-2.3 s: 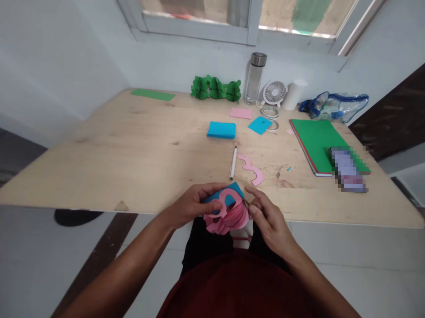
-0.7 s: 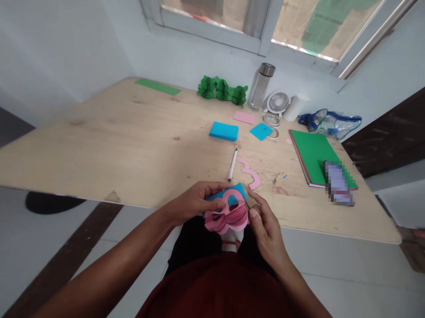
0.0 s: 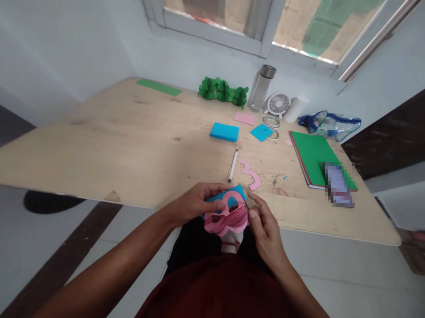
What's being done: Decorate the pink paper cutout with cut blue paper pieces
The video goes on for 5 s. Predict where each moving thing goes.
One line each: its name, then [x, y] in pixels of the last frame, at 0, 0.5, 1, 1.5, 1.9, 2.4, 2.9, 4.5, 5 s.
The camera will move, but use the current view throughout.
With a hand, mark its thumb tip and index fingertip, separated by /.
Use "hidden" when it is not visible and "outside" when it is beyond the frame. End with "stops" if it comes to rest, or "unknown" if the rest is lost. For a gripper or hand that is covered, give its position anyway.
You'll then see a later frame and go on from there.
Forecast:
small scissors: [248, 208] [249, 209] [249, 209] [250, 209] [251, 209] [252, 210] [252, 211] [252, 211] [256, 217]
left hand: [232, 208]/[241, 194] [231, 208]/[241, 194] [233, 209]/[243, 194] [233, 209]/[244, 197] [233, 209]/[245, 198] [233, 212]/[245, 201] [233, 213]/[246, 203] unknown
right hand: [251, 212]/[248, 195] [251, 212]/[249, 195] [251, 214]/[248, 197] [253, 214]/[251, 195] [253, 213]/[251, 194] [252, 214]/[251, 194] [253, 216]/[251, 194] [256, 215]/[248, 197] [259, 215]/[249, 197]

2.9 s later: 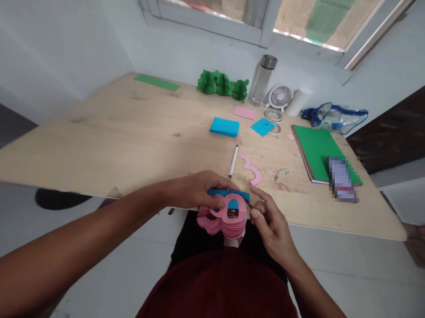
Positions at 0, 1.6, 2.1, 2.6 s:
small scissors: [252, 207] [252, 207] [256, 212] [258, 218]
right hand: [253, 211]/[252, 190] [256, 211]/[248, 193] [259, 211]/[249, 192] [262, 210]/[249, 192]

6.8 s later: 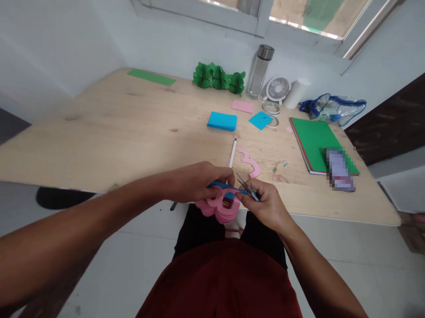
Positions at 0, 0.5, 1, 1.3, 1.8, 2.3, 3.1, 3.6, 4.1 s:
pink paper cutout stacked with folded blue paper: [220, 204] [220, 197] [219, 199] [220, 200] [222, 202] [218, 199] [221, 205] [220, 197] [210, 189]
small scissors: [248, 188] [245, 184] [241, 184] [239, 184] [238, 185] [239, 186] [237, 187] [243, 183] [237, 190]
left hand: [220, 190]/[231, 192] [217, 189]/[221, 188] [223, 188]/[222, 190] [225, 186]/[221, 190] [225, 187]/[225, 191] [223, 193]/[229, 187] [221, 190]/[227, 192] [218, 183]/[221, 190] [214, 173]/[212, 181]
right hand: [237, 195]/[248, 202] [235, 190]/[241, 195] [232, 189]/[238, 196] [233, 190]/[240, 197] [234, 190]/[238, 197] [234, 192]/[240, 199] [233, 192]/[238, 200] [232, 189]/[233, 183] [235, 194]/[234, 203]

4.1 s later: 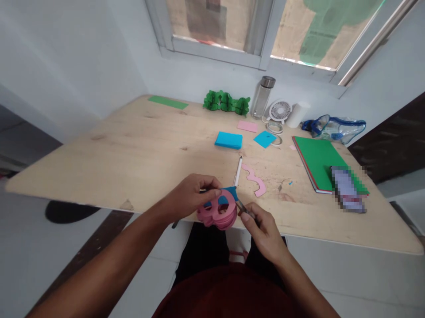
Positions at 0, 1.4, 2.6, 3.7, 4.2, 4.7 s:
pink paper cutout stacked with folded blue paper: [218, 208] [219, 217] [225, 216] [227, 215] stops
small scissors: [244, 209] [248, 213] [250, 204] [252, 202] stops
left hand: [222, 192]/[220, 201] [227, 200]/[222, 209] [232, 201]/[231, 208] [235, 202]/[230, 207] stops
right hand: [242, 214]/[241, 223] [239, 216]/[243, 226] [239, 208]/[242, 216] [242, 206]/[247, 213] [242, 206]/[246, 211] [243, 206]/[249, 212]

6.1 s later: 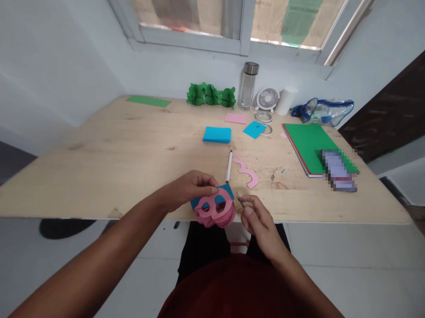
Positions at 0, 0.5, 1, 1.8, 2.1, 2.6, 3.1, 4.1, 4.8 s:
pink paper cutout stacked with folded blue paper: [214, 207] [215, 213] [215, 216] [212, 214] [211, 215] [212, 217] stops
left hand: [222, 193]/[215, 199] [224, 198]/[219, 203] [224, 200]/[219, 206] [224, 199]/[212, 205] [221, 199]/[212, 206] stops
right hand: [245, 207]/[239, 202] [236, 205]/[237, 210] [238, 204]/[240, 213] [240, 217]/[239, 225] [240, 217]/[241, 227] [239, 215]/[243, 227] [236, 212]/[238, 221] [236, 210]/[241, 223] [237, 210]/[242, 223]

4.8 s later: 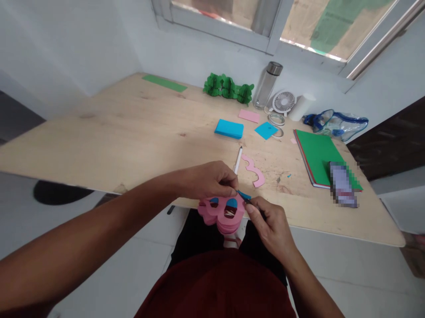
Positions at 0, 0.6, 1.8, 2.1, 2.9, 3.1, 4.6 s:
pink paper cutout stacked with folded blue paper: [222, 210] [225, 206] [228, 205] [229, 202] [230, 196] [230, 196] [232, 203]
small scissors: [248, 201] [253, 200] [256, 197] [258, 196] [256, 193] [256, 195] [264, 194]
left hand: [234, 195]/[225, 200] [238, 192]/[230, 195] [241, 192]/[236, 196] [243, 190]/[238, 192] [243, 186]/[238, 184] [243, 187]/[239, 184] [242, 192]/[240, 193]
right hand: [247, 206]/[249, 219] [252, 202]/[258, 221] [256, 203]/[259, 216] [259, 202]/[263, 215] [257, 200]/[263, 214] [258, 200]/[263, 214] [250, 197]/[253, 205]

